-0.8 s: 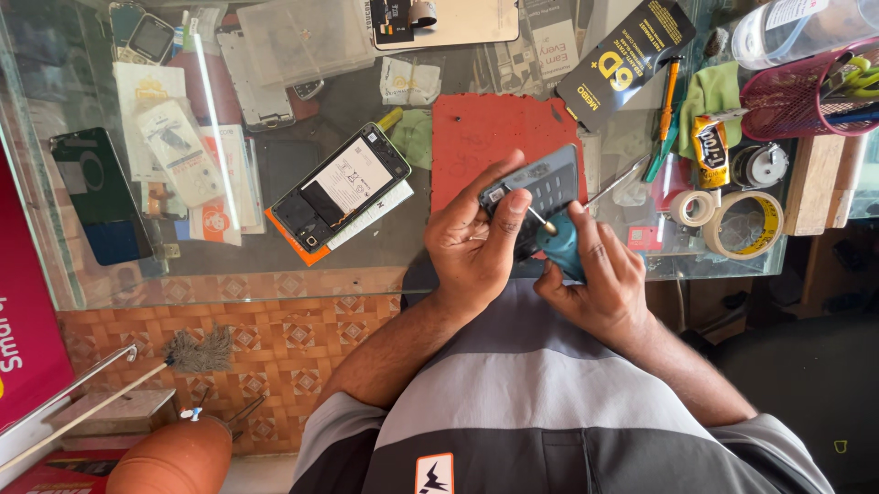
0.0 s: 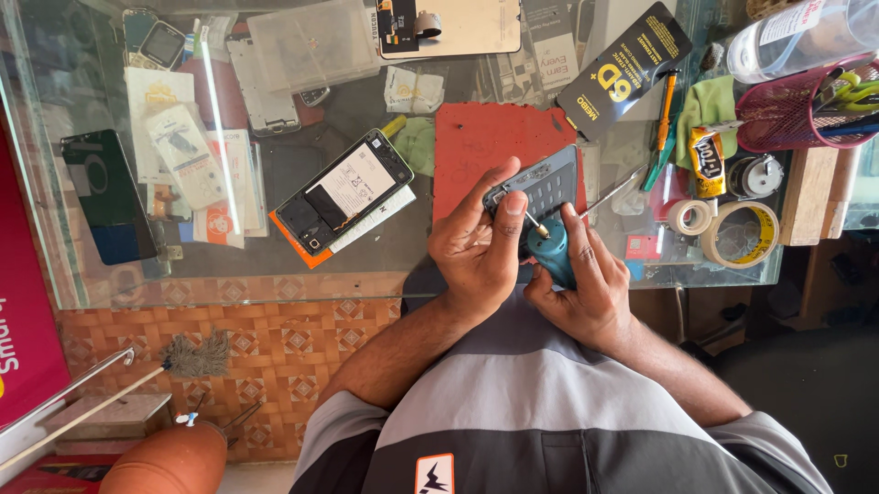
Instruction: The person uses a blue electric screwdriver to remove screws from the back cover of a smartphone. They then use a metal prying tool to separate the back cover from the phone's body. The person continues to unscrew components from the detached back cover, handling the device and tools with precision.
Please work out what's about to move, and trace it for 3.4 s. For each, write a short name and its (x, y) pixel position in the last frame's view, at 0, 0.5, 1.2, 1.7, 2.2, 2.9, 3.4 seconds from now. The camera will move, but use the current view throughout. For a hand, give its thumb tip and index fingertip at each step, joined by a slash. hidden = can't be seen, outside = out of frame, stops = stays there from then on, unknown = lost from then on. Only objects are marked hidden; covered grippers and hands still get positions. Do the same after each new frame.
left hand: (516, 204)/(508, 164) (516, 201)/(515, 164) (511, 206)/(504, 186) (515, 200)/(515, 171) (516, 207)/(510, 166) (517, 208)/(511, 172) (519, 209)/(516, 172)

